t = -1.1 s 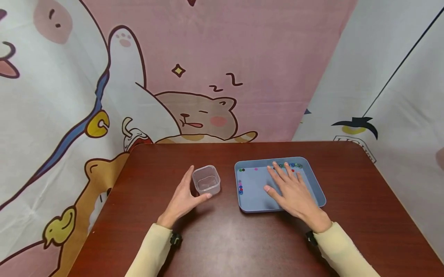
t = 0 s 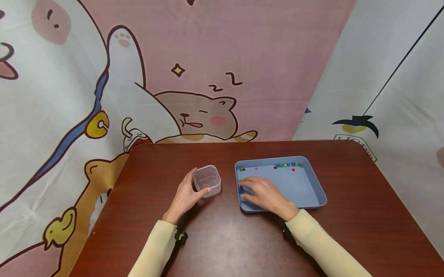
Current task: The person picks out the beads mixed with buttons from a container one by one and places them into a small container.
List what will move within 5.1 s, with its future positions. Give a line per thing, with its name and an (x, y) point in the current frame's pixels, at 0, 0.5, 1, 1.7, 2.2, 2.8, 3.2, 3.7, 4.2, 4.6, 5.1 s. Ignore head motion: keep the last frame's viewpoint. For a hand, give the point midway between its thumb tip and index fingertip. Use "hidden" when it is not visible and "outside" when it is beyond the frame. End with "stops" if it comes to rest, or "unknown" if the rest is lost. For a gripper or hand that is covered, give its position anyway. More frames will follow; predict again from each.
blue bead: (241, 192) (242, 192) (243, 192) (236, 180) (221, 175) (216, 178) (214, 178) (210, 178) stops
right hand: (245, 191) (246, 194) (247, 194) (241, 181) (226, 176) (220, 179) (221, 179) (246, 167) (275, 162) (282, 164) (285, 165)

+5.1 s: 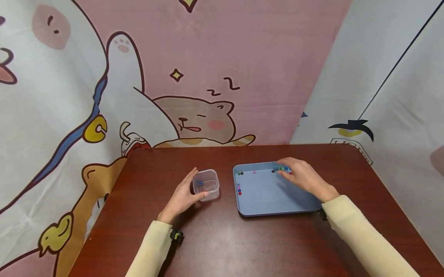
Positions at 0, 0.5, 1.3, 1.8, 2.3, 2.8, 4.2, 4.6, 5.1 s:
blue bead: (276, 169) (276, 169) (276, 169) (276, 169) (276, 170) (275, 171) (232, 170) (219, 174) (214, 178)
right hand: (283, 169) (281, 169) (280, 171) (279, 172) (280, 174) (279, 173) (236, 172) (223, 175) (217, 179)

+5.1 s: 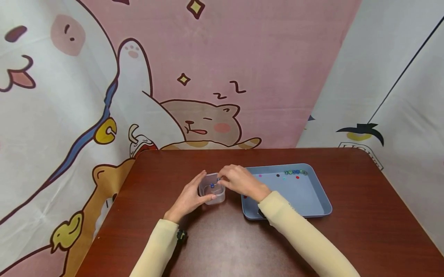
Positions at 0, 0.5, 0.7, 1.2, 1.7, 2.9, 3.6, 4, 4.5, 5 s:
green bead: (290, 172) (290, 172) (290, 172) hidden hidden (276, 174) (247, 175) stops
right hand: (222, 181) (228, 177) (238, 170) (273, 162) (292, 168) (289, 178) (300, 166) (306, 161) (284, 168) (264, 175)

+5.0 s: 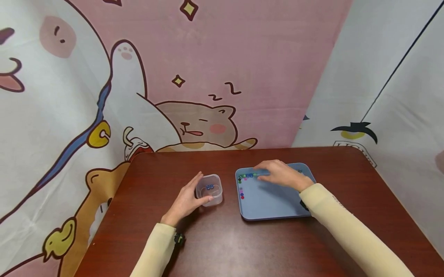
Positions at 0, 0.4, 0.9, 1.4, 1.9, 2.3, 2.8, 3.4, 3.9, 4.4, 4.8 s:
yellow-green bead: (255, 175) (255, 175) (255, 175) (256, 176) (251, 170) (241, 170) (222, 175) (215, 184) stops
right hand: (260, 175) (259, 178) (260, 179) (260, 179) (254, 172) (244, 171) (225, 175) (219, 187) (219, 187) (238, 173) (251, 176)

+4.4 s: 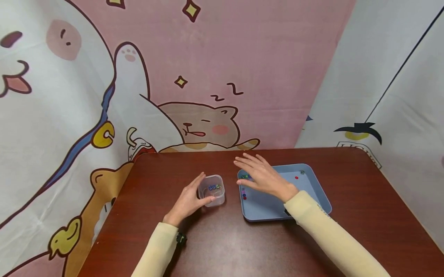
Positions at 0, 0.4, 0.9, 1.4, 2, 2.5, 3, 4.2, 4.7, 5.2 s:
blue bead: (253, 176) (253, 176) (253, 176) (253, 176) (253, 176) (255, 178) (255, 179) (249, 171) (238, 171) (224, 177)
right hand: (240, 173) (253, 176) (258, 181) (257, 180) (259, 181) (260, 182) (260, 181) (253, 173) (242, 173) (228, 179)

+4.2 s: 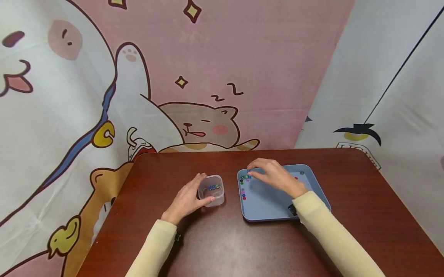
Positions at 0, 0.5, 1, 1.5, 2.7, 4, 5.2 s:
blue bead: (248, 171) (237, 171) (223, 177) (218, 184) (213, 191) stops
right hand: (253, 173) (242, 173) (227, 179) (222, 187) (245, 169) (297, 173) (300, 177)

